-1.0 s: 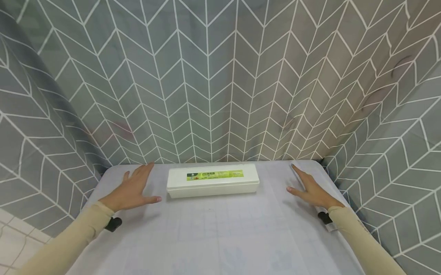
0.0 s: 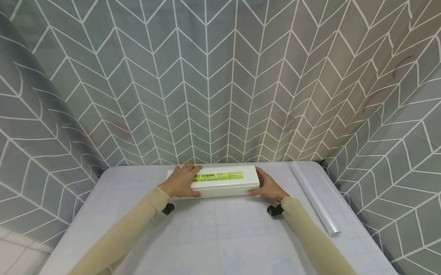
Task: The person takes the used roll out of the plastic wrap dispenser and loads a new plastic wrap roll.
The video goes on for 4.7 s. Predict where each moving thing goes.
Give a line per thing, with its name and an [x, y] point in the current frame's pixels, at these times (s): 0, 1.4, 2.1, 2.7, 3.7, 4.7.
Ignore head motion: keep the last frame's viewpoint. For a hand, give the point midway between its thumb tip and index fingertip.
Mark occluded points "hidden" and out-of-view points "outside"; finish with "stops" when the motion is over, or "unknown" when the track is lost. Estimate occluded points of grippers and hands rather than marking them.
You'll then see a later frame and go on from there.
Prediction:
white dispenser lid with green label: [214, 177] [214, 182] [214, 182] [214, 181] [158, 167] [107, 192]
left hand: [199, 182] [199, 187] [199, 187] [199, 188] [143, 178] [93, 208]

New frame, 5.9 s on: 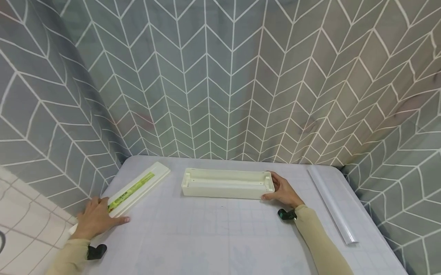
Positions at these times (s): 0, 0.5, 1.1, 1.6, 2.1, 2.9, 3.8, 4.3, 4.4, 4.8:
used white roll tube: [227, 185] [227, 185] [227, 185] [227, 185] [227, 185] [227, 185] [225, 185] [224, 180] [226, 173] [230, 162]
left hand: [113, 211] [110, 209] [167, 189] [185, 183] [189, 182] stops
right hand: [262, 186] [262, 186] [262, 186] [262, 186] [262, 185] [237, 184] [234, 187] [236, 181] [238, 175] [241, 165]

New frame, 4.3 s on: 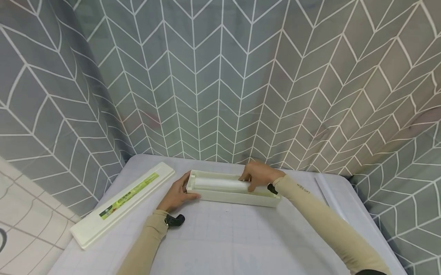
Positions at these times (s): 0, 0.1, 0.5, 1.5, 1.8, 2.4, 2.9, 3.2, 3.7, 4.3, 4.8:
used white roll tube: [231, 185] [233, 177] [237, 166] [233, 168] stops
right hand: [243, 186] [245, 180] [248, 170] [240, 170] [240, 171] [241, 172] [247, 170] [273, 169] [324, 178] [333, 199] [336, 202]

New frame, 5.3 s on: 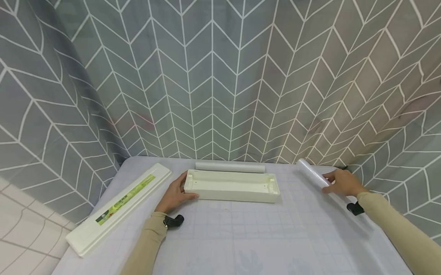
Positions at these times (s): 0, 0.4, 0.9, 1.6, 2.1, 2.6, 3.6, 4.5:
new shiny plastic wrap roll: [333, 189] [315, 175] [282, 168] [238, 171] [225, 181] [226, 184] stops
right hand: [324, 186] [306, 173] [274, 168] [235, 174] [223, 183] stops

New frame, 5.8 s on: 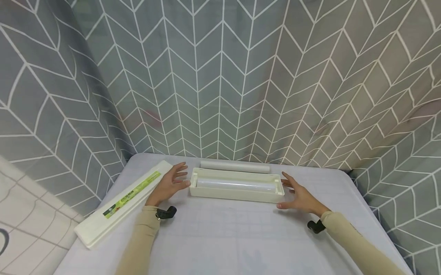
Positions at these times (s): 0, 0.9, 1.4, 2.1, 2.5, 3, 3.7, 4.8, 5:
white dispenser lid with green label: [130, 197] [130, 197] [130, 197] [132, 198] [132, 191] [172, 174] [221, 174] [238, 180] [239, 179]
left hand: [185, 174] [141, 184] [141, 187] [143, 189] [148, 180] [186, 169] [235, 176] [250, 184] [251, 185]
right hand: [280, 190] [273, 186] [270, 189] stops

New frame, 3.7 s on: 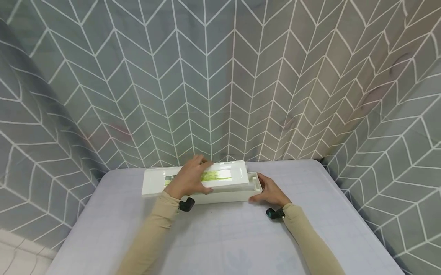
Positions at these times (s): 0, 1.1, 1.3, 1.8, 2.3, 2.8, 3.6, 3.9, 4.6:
white dispenser lid with green label: [196, 178] [214, 182] stops
left hand: [211, 178] [227, 185] [229, 185] [229, 184] [229, 184] [189, 184] [179, 185] stops

